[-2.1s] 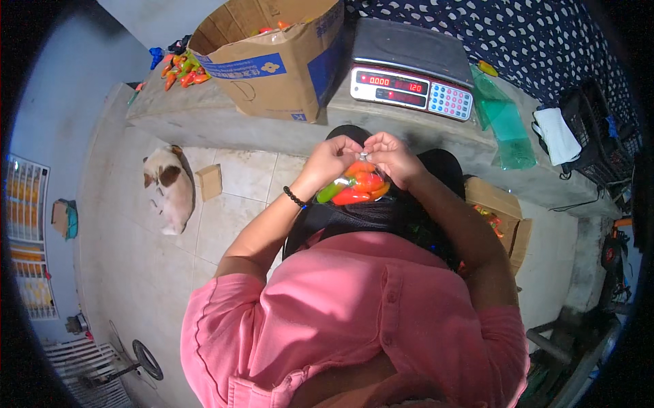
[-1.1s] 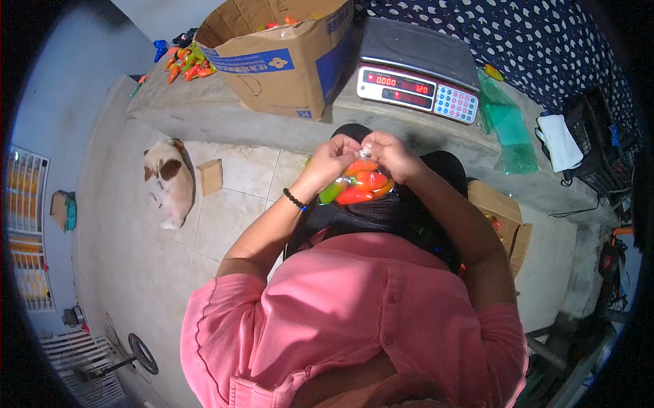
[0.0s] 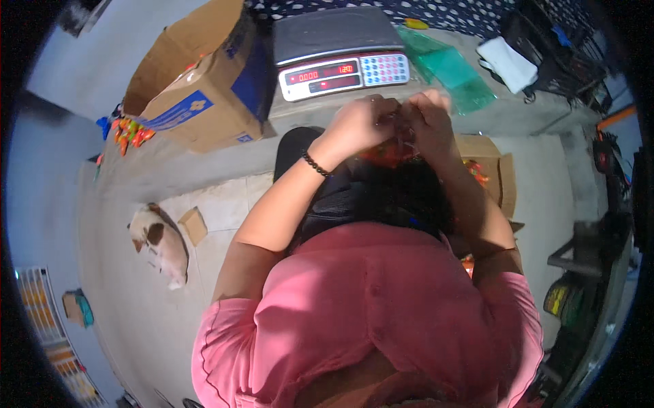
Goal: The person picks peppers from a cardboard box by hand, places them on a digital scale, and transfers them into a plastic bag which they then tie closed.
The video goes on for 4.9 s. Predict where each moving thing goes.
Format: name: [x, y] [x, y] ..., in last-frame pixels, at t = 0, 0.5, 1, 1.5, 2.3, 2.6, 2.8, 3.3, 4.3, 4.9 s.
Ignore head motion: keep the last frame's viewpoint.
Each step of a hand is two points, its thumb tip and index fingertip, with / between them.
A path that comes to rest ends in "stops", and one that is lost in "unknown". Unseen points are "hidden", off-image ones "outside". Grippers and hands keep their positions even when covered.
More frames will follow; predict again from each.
clear bag filled with peppers: [389, 149] [463, 197] [475, 203] hidden hidden hidden hidden hidden hidden hidden
large cardboard box of loose peppers: [202, 82] [202, 82] [202, 82] [177, 77] [187, 68] [185, 64] [199, 71] [200, 87] [184, 53] [191, 56]
left hand: [395, 125]/[390, 114] [468, 165]/[464, 158] [274, 81]/[248, 53] [211, 75]/[194, 72] [213, 85]/[204, 75] [129, 72]/[112, 69] [106, 133]/[118, 134] [191, 148]/[204, 131] [175, 116]/[172, 110] [156, 126]/[144, 136]
right hand: [406, 105]/[408, 105] [476, 148]/[471, 151] [508, 167]/[511, 168] [250, 46]/[245, 33] [238, 56]/[244, 43] [232, 22]/[237, 7] outside outside outside [269, 28]/[277, 1]

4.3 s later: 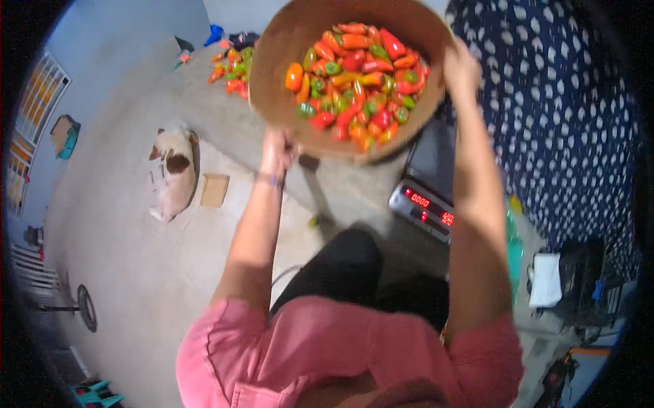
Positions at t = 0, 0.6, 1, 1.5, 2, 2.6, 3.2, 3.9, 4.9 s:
large red pepper: hidden [385, 81] [385, 81] [385, 81] [384, 79] [428, 119] [464, 160] [463, 180] [463, 180]
small yellow-green pepper: hidden hidden hidden hidden hidden hidden [472, 174] [485, 200] [485, 200]
left hand: [293, 125]/[293, 113] [270, 118]/[250, 109] [371, 120]/[399, 101] [369, 137]/[387, 121] [388, 110]/[392, 93] [388, 61]/[373, 50] [477, 188]/[469, 168] [351, 102]/[377, 71] [341, 107]/[345, 84]
right hand: [447, 51]/[445, 34] [439, 152]/[463, 129] [429, 303]/[442, 291] [428, 300]/[438, 292] [427, 296]/[436, 289] stops

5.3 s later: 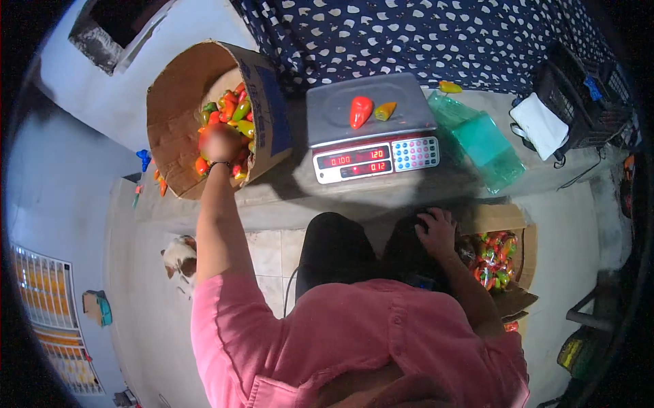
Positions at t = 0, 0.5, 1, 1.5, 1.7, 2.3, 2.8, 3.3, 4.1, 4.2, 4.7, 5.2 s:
small yellow-green pepper: [384, 110] [384, 110] [384, 110] [384, 110] [384, 110] [364, 116] [373, 112] [383, 109] stops
handful of red and orange peppers: [212, 135] [314, 78] [335, 100] [328, 102] [334, 100] [346, 102] [350, 103] [347, 108] stops
small orange-red pepper: hidden [330, 115] [353, 127] [355, 128] [355, 128] [356, 122] [360, 128] [359, 129] [270, 73] [199, 84] [209, 122] hidden
left hand: [233, 137]/[225, 133] [322, 89]/[321, 84] [348, 108]/[347, 103] [337, 100]/[334, 101] [346, 101]/[341, 98] [356, 99]/[350, 92] [354, 110]/[337, 95] [359, 140]/[349, 114] [273, 90]/[253, 82] [210, 95]/[199, 96] [214, 126]/[204, 131] [246, 149]/[207, 146]
right hand: [418, 229]/[422, 217] [413, 229]/[418, 217] [416, 228]/[420, 217] [412, 222]/[421, 205] [393, 157]/[417, 121] [354, 132]/[357, 94] [364, 140]/[369, 93] [378, 147]/[393, 103] [404, 216]/[425, 181] [403, 214]/[423, 179] [405, 211]/[424, 178] [427, 186]/[441, 170]

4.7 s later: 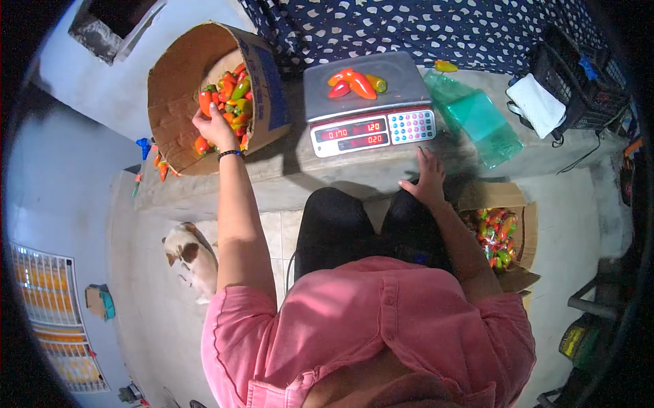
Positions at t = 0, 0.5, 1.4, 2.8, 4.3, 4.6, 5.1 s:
green pack of plastic bags: [477, 118] [477, 118] [481, 115] [462, 126] [460, 130] [459, 130] [465, 134]
left hand: [211, 104]/[202, 110] [242, 120]/[204, 118] [327, 201]/[318, 183] [330, 200]/[322, 185] [332, 202]/[325, 189] stops
right hand: [402, 184]/[420, 150] [424, 161]/[438, 144] [466, 132]/[488, 117] [440, 139]/[441, 141] [477, 147]/[475, 149] [470, 147]/[468, 139] [473, 177]/[470, 178]

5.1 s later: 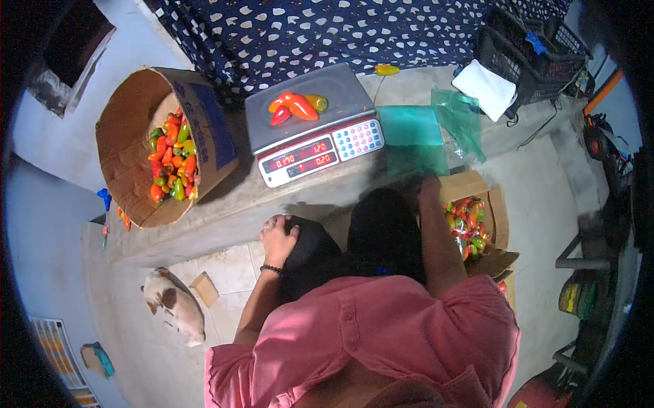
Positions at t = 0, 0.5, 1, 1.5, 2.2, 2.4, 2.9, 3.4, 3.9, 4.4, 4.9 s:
green pack of plastic bags: [412, 134] [411, 132] [405, 131] [405, 129] [389, 106] [382, 104] [386, 104] [383, 101] [396, 121] stops
empty clear plastic bag: hidden hidden hidden hidden hidden hidden hidden [394, 123] [393, 99] [392, 82] [390, 149]
left hand: [295, 229]/[287, 219] [295, 230]/[287, 221] [292, 232]/[286, 224] [293, 232]/[286, 224] [295, 231]/[289, 223] [292, 235]/[286, 227] [294, 231]/[287, 223] [293, 232]/[287, 224] [294, 230]/[288, 223] [297, 231]/[289, 222] [324, 114]/[305, 83]
right hand: [428, 173]/[425, 175] [417, 150]/[412, 152] [396, 146]/[402, 139] [395, 124]/[401, 118] [397, 137]/[399, 132] [386, 125]/[388, 116] [386, 118]/[391, 113] [389, 108]/[390, 108] [389, 56]/[388, 56] [385, 13]/[391, 12] [331, 73]/[334, 88]

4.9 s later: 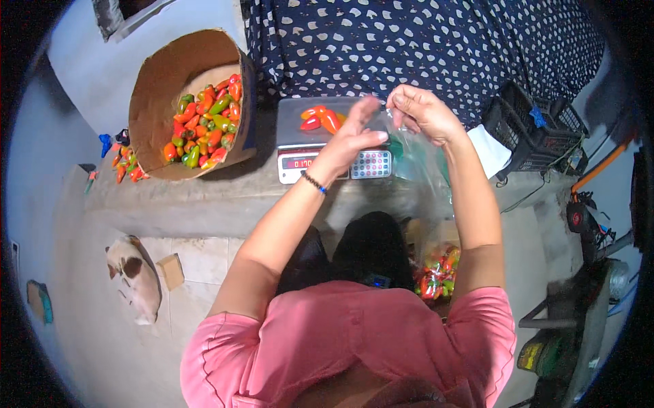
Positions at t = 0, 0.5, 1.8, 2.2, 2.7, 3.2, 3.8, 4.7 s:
empty clear plastic bag: [417, 163] [378, 168] [389, 183] [410, 167] [387, 215] [372, 226] [380, 222] [356, 212]
left hand: [374, 124]/[363, 98] [343, 119]/[352, 138] [358, 221]/[359, 220] [340, 221]/[346, 218] [340, 231]/[347, 226] [329, 213]/[328, 217] [328, 209]/[333, 211] [320, 209]/[328, 210]
right hand: [393, 96]/[389, 107] [379, 131]/[378, 129] [393, 143]/[403, 148] [441, 125]/[438, 130] [456, 187]/[452, 188] [447, 202]/[443, 206] [443, 198]/[447, 194] [336, 226]/[340, 217]

